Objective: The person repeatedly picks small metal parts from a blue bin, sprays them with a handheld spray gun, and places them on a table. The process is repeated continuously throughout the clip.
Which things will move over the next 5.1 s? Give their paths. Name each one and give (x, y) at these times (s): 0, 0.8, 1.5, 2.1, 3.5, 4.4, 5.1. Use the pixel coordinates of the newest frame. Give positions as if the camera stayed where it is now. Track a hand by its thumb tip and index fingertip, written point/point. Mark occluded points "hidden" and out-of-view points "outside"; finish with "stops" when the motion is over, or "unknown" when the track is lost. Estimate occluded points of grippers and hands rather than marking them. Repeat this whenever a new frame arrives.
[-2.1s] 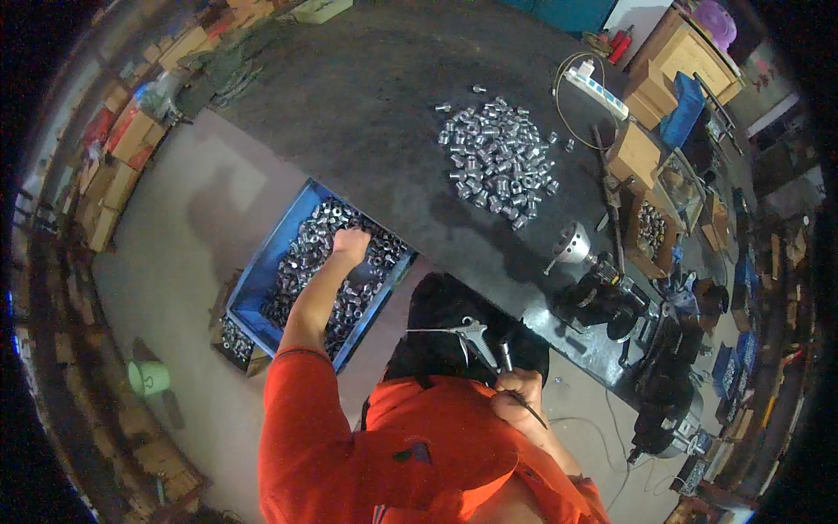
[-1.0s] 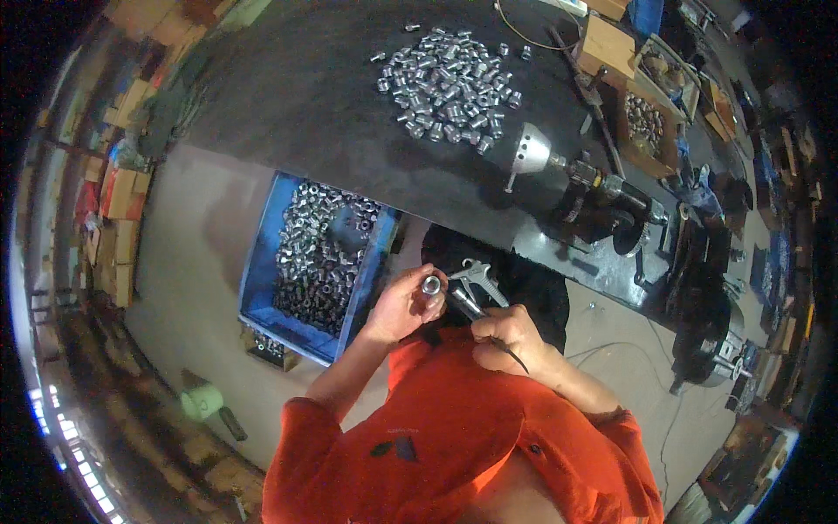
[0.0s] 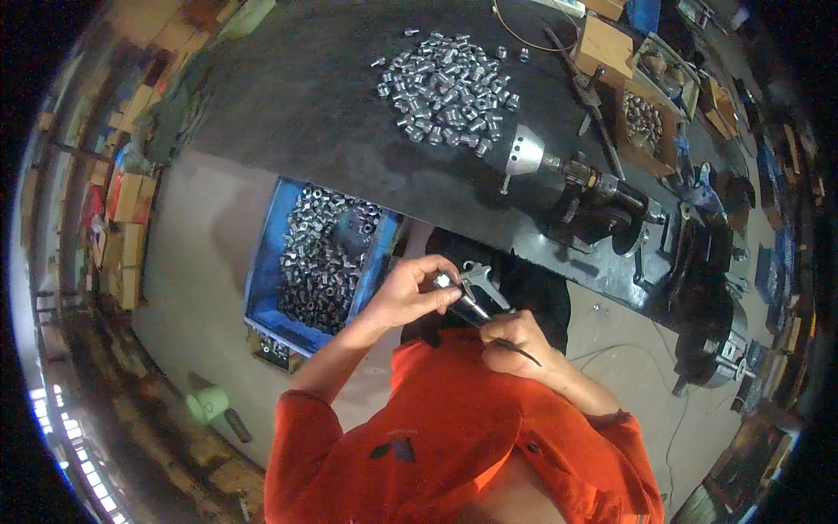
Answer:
thin metal file and steel cylindrical tool held together: (477, 312) (463, 297) (515, 309) (524, 306) (507, 303) (473, 298) (468, 299)
small silver metal fitting: (441, 280) (437, 276) (383, 135) hidden hidden hidden hidden
small silver metal fitting: hidden hidden hidden hidden hidden (432, 262) (444, 277)
left hand: (458, 295)/(455, 285) (441, 286)/(442, 270) (389, 144)/(381, 138) (332, 157)/(331, 144) (336, 224)/(334, 218) (420, 241)/(445, 265) (451, 291)/(463, 273)
right hand: (490, 351)/(499, 347) (465, 331)/(480, 328) (506, 339)/(519, 344) (516, 333)/(524, 339) (499, 338)/(507, 335) (482, 335)/(494, 332) (479, 341)/(488, 336)

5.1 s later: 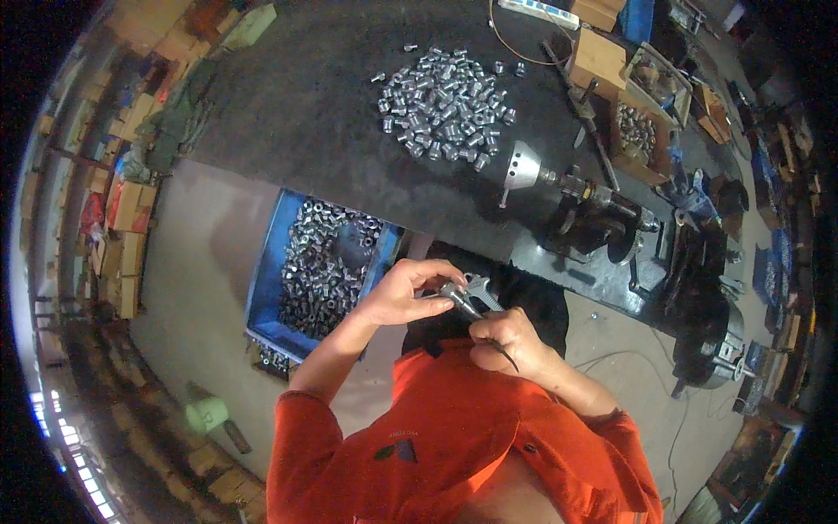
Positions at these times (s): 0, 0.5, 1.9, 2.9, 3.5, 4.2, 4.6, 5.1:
thin metal file and steel cylindrical tool held together: (469, 309) (474, 309) (485, 325) (478, 293) (521, 300) (499, 301) stops
small silver metal fitting: (445, 288) (449, 285) (417, 275) (427, 280) (399, 146) hidden hidden hidden
left hand: (453, 301)/(464, 284) (465, 296)/(465, 293) (419, 282)/(420, 273) (428, 280)/(429, 265) (405, 152)/(403, 144) (315, 249)/(314, 238) (332, 238)/(327, 230) (332, 231)/(330, 227)
right hand: (480, 350)/(488, 345) (478, 347)/(489, 343) (486, 368)/(508, 361) (476, 322)/(494, 325) (512, 329)/(522, 334) (495, 332)/(503, 333) stops

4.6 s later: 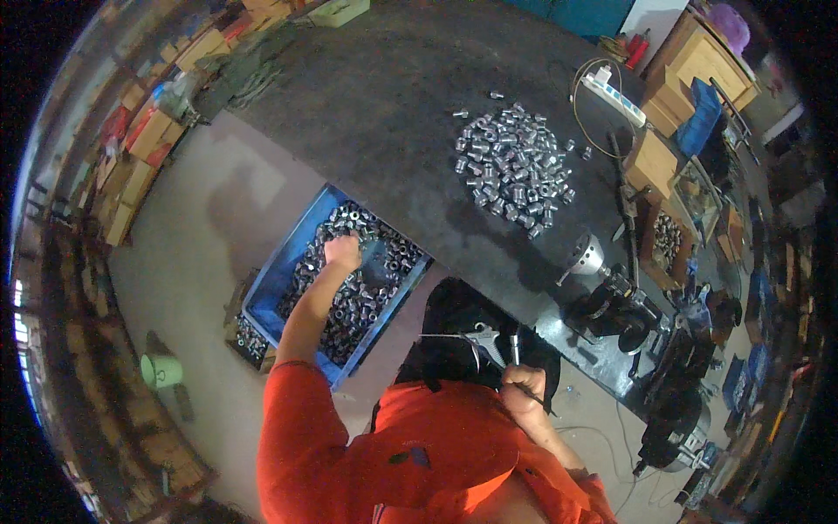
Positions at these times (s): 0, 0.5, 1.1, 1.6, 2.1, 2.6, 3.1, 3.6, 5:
thin metal file and steel cylindrical tool held together: (513, 359) (512, 362) (491, 363) (490, 369) (486, 369) (494, 372) (512, 371) (496, 385) (520, 370)
small silver metal fitting: hidden hidden (415, 309) (462, 336) (476, 343) (456, 323) (441, 328) (422, 311) (473, 198)
left hand: (355, 248)/(352, 238) (357, 241)/(356, 236) (401, 300)/(415, 299) (456, 318)/(472, 340) (478, 356)/(488, 338) (467, 335)/(469, 325) (445, 332)/(450, 318) (428, 318)/(428, 313) (475, 204)/(471, 193)
right hand: (504, 386)/(510, 389) (499, 388)/(505, 392) (487, 392)/(497, 393) (487, 402)/(499, 401) (483, 405)/(491, 402) (494, 405)/(506, 404) (502, 401)/(519, 402) (490, 416)/(508, 415) (512, 397)/(519, 403)

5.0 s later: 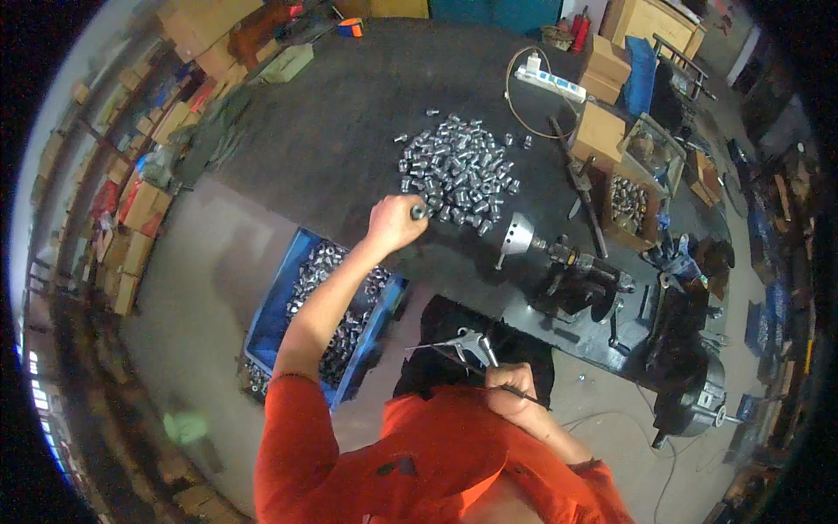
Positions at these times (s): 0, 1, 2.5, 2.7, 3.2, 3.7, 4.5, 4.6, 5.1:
thin metal file and steel cylindrical tool held together: (491, 360) (490, 358) (458, 370) (459, 368) (480, 369) (486, 365) (460, 381) (457, 379) (519, 345)
small silver metal fitting: hidden hidden (433, 343) (438, 344) (412, 325) (418, 338) (401, 331) (402, 330) (383, 304)
left hand: (420, 217)/(415, 208) (332, 288)/(328, 278) (444, 346)/(446, 346) (446, 353)/(454, 342) (424, 335)/(426, 326) (422, 342)/(425, 328) (405, 338)/(408, 334) (407, 339)/(409, 332) (389, 312)/(390, 305)
right hand: (489, 388)/(497, 393) (486, 388)/(491, 388) (463, 400)/(472, 398) (463, 400)/(473, 398) (483, 401)/(494, 400) (484, 393)/(499, 394) (458, 415)/(476, 408) (455, 412)/(473, 406) (510, 375)/(524, 385)

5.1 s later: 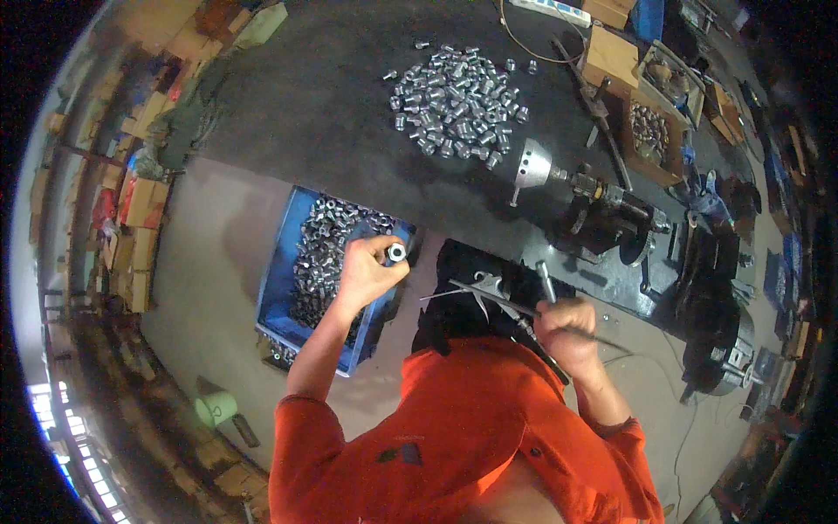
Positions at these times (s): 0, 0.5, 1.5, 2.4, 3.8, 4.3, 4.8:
thin metal file and steel cylindrical tool held together: (546, 293) (523, 307) (528, 305) (525, 305) (481, 322) (532, 326) (478, 308)
small silver metal fitting: (394, 253) (395, 194) (399, 129) stops
small silver metal fitting: hidden hidden hidden hidden (460, 297) (425, 281) (447, 293)
left hand: (401, 261)/(401, 253) (399, 201)/(400, 187) (328, 184)/(320, 174) (351, 209)/(343, 204) (467, 309)/(475, 289) (431, 284)/(432, 272) (449, 296)/(451, 282)
right hand: (538, 328)/(553, 340) (525, 340)/(534, 342) (524, 328)/(535, 341) (526, 333)/(532, 344) (488, 361)/(500, 356) (523, 365)/(541, 362) (487, 344)/(503, 341)

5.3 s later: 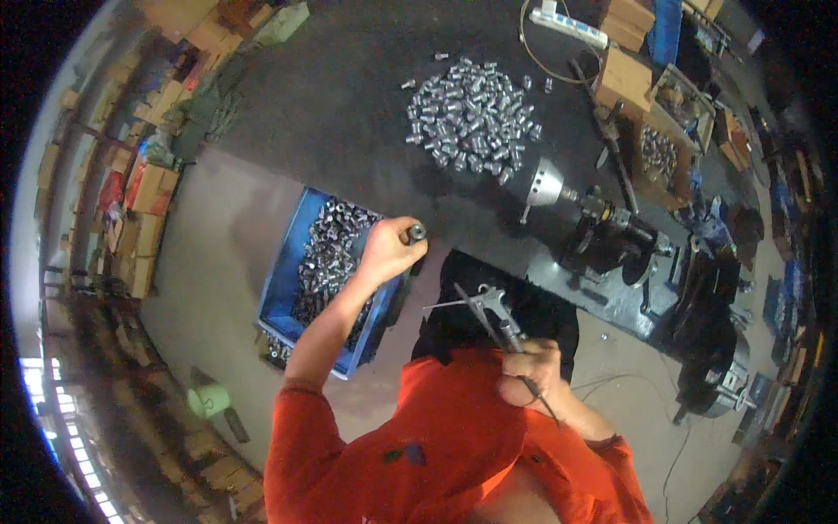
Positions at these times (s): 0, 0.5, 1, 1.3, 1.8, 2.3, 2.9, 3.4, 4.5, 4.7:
thin metal file and steel cylindrical tool held together: (509, 342) (522, 340) (510, 335) (516, 332) (511, 332) (489, 325) (475, 328) stops
small silver metal fitting: (415, 233) (419, 113) hidden hidden hidden hidden hidden hidden hidden hidden
small silver metal fitting: hidden hidden hidden hidden hidden (410, 285) (440, 302) (441, 300) (459, 305) (460, 307)
left hand: (422, 239)/(421, 230) (424, 123)/(421, 110) (331, 248)/(330, 237) (339, 241)/(332, 232) (340, 234)/(340, 229) (400, 271)/(410, 269) (434, 279)/(446, 303) (436, 274)/(450, 307) (465, 316)/(469, 300) (470, 322)/(473, 313)
right hand: (506, 379)/(521, 380) (512, 374)/(528, 378) (506, 368)/(517, 369) (506, 364)/(516, 368) (506, 361)/(512, 367) (490, 360)/(499, 359) (482, 365)/(496, 360) stops

